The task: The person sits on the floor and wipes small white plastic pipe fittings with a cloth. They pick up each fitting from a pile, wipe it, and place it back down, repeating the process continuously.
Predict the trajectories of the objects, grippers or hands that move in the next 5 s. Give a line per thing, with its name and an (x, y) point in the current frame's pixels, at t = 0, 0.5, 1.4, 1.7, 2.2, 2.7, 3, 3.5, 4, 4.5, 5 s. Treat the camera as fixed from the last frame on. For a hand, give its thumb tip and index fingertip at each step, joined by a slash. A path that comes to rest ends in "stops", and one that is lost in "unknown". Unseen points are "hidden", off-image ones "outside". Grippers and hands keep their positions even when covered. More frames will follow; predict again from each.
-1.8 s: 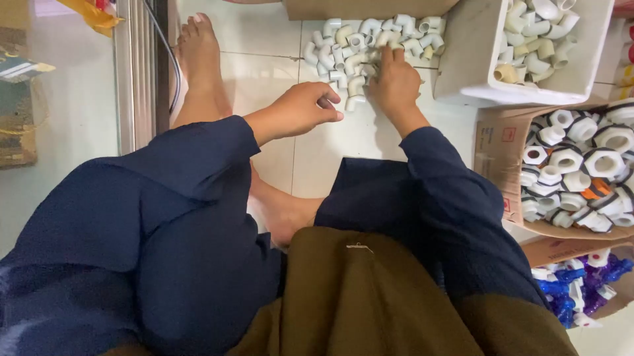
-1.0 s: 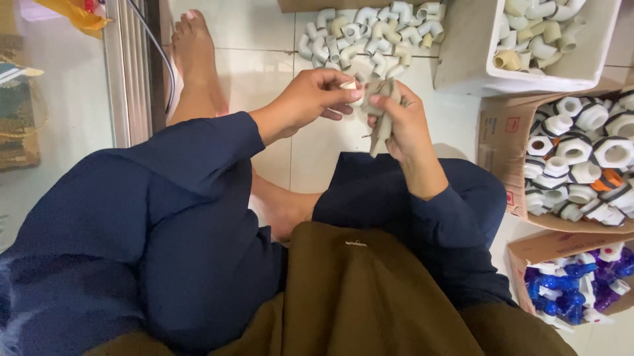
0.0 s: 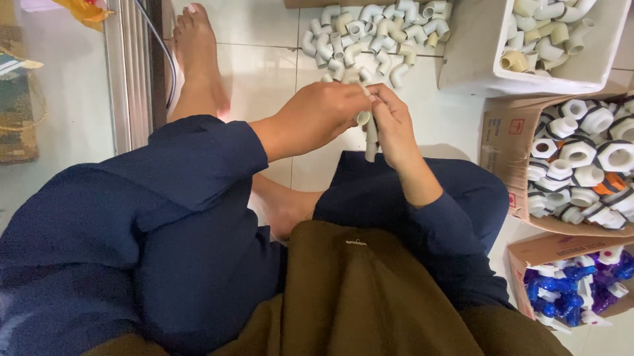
grey-beige cloth: (371, 138) (378, 109) (358, 119) (373, 105) (379, 90) (370, 119) (386, 105) (491, 77) (419, 32) (396, 52) (384, 84)
off-white plastic elbow fitting: (364, 118) (366, 92) (350, 81) (355, 82) (356, 91) (356, 98) (355, 117) hidden hidden hidden hidden
left hand: (350, 118)/(361, 114) (377, 104)/(365, 92) (352, 87)/(336, 75) (352, 90)/(353, 85) (354, 83)/(359, 86) (358, 117)/(346, 104) (352, 113)/(346, 116) (351, 80)/(350, 101) (328, 80)/(327, 87) (323, 81)/(324, 87) (356, 81)/(357, 89)
right hand: (373, 100)/(360, 101) (382, 97)/(381, 80) (361, 96)/(359, 85) (358, 103)/(365, 96) (386, 104)/(382, 77) (351, 114)/(354, 103) (360, 111)/(378, 109) (543, 48)/(500, 45) (430, 22)/(430, 7) (398, 62)/(403, 40) (361, 80)/(366, 64)

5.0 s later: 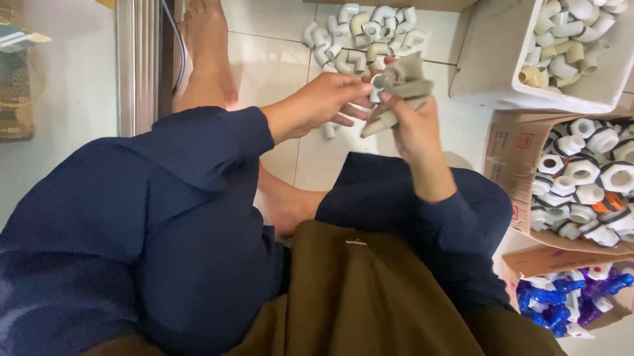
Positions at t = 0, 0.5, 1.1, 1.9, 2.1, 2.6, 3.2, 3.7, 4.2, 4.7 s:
grey-beige cloth: (402, 91) (407, 95) (390, 90) (385, 133) (401, 142) (386, 121) (393, 113) (390, 125) (393, 114) (392, 110)
white plastic elbow fitting: (378, 87) (375, 98) (371, 98) (373, 102) (377, 112) (379, 83) (387, 96) (381, 88) (378, 106) (369, 94)
left hand: (373, 86)/(371, 94) (380, 98)/(376, 101) (374, 104)/(379, 91) (372, 115)/(374, 95) (371, 118)/(384, 111) (382, 99)/(376, 90) (379, 97)/(387, 96) (377, 98)/(370, 79) (371, 122)/(378, 103) (373, 110)/(368, 93)
right hand: (379, 86)/(385, 69) (388, 89)/(390, 78) (387, 104)/(378, 71) (394, 91)/(388, 91) (389, 96)/(371, 108) (383, 103)/(394, 94) (413, 92)/(400, 76) (393, 99)/(389, 118) (407, 90)/(395, 84) (397, 99)/(394, 90)

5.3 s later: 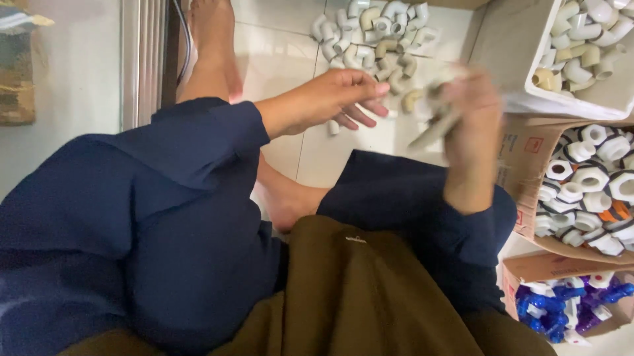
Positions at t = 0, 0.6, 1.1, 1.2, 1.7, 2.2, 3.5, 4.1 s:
grey-beige cloth: (441, 117) (384, 104) (391, 103) (388, 106) (375, 94) (380, 81) (379, 130) (378, 120)
left hand: (386, 87)/(380, 101) (366, 88)/(360, 92) (355, 106)/(358, 94) (364, 114)/(366, 93) (365, 95)/(356, 94) (366, 107)/(345, 105) (378, 107)/(366, 95) (369, 105)/(361, 87)
right hand: (453, 84)/(455, 76) (378, 111)/(389, 101) (371, 97)/(380, 91) (372, 94)/(376, 94) (384, 100)/(392, 63) (382, 97)/(370, 75) (382, 102)/(394, 101) (376, 101)/(376, 90)

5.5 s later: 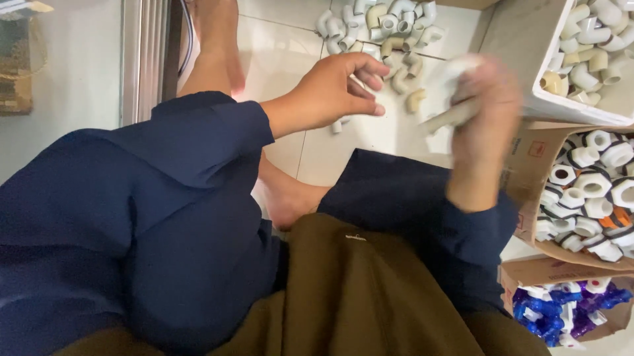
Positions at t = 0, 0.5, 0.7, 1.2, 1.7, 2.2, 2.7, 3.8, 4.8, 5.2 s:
grey-beige cloth: (456, 111) (422, 88) (415, 89) (387, 108) (384, 88) (377, 93) (398, 133) (404, 101) (401, 120) (513, 86)
cream plastic elbow fitting: (415, 100) (395, 96) (388, 95) (371, 92) (366, 93) (363, 98) (383, 101) (385, 106) (380, 95) hidden
left hand: (383, 114)/(387, 75) (365, 81)/(366, 73) (362, 84)/(363, 78) (369, 118)/(370, 94) (357, 100)/(361, 100) (372, 109)/(344, 101) (367, 110)/(384, 94) (380, 109)/(381, 98) (373, 110)/(375, 93) (369, 87)/(364, 76)
right hand: (484, 72)/(468, 74) (413, 94)/(429, 86) (413, 102)/(425, 96) (370, 95)/(382, 77) (369, 103)/(366, 77) (383, 99)/(373, 85) (404, 83)/(379, 88) (383, 104)/(390, 77) (398, 94)/(393, 73) (572, 54)/(522, 49)

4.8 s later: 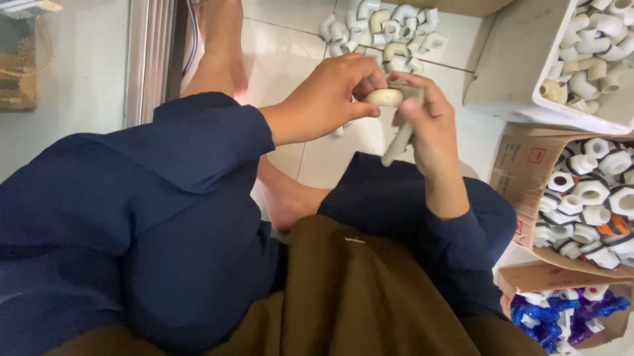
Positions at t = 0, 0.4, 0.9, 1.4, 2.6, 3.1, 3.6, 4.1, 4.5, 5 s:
grey-beige cloth: (404, 124) (515, 92) (402, 84) (400, 108) (392, 118) (391, 134) (382, 108) (407, 121) (401, 123) (531, 81)
white plastic elbow fitting: hidden (400, 86) (387, 81) (376, 78) (384, 86) (394, 85) (371, 114) (393, 102) (388, 91) hidden
left hand: (377, 113)/(380, 96) (374, 91)/(369, 80) (366, 98)/(367, 91) (375, 90)/(371, 93) (387, 104)/(378, 89) (389, 93)/(400, 72) (377, 111)/(364, 101) (390, 113)/(394, 88) (376, 98)/(390, 84) (376, 80)/(376, 72)
right hand: (403, 98)/(397, 77) (574, 62)/(524, 56) (400, 97)/(408, 88) (393, 94)/(389, 89) (395, 97)/(407, 100) (403, 93)/(396, 79) (394, 99)/(383, 90) (417, 85)/(405, 92) (391, 109)/(411, 66) (586, 60)/(566, 40)

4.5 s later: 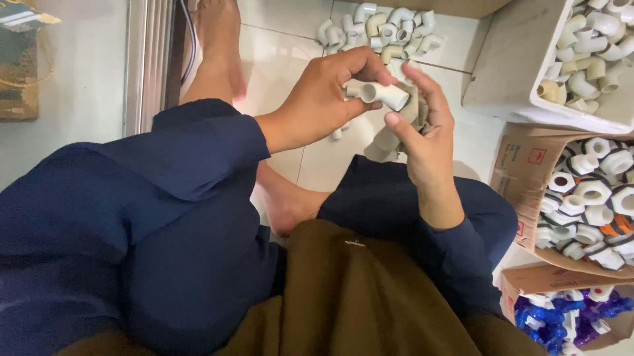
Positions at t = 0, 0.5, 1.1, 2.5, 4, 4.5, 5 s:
grey-beige cloth: (398, 127) (530, 81) (386, 135) (388, 83) (411, 132) (401, 123) (398, 122)
white plastic elbow fitting: (339, 132) (339, 132) hidden hidden (387, 87) (387, 94) (387, 100)
left hand: (372, 102)/(386, 88) (372, 83)/(372, 76) (357, 68)/(363, 66) (363, 99)/(367, 109) (378, 90)/(393, 74) (384, 119)/(381, 94) (381, 98)/(377, 109)
right hand: (388, 112)/(407, 69) (585, 59)/(565, 40) (356, 129)/(350, 129) (367, 101)/(361, 72) (399, 99)/(407, 101) (389, 100)/(405, 81) (388, 118)/(396, 76)

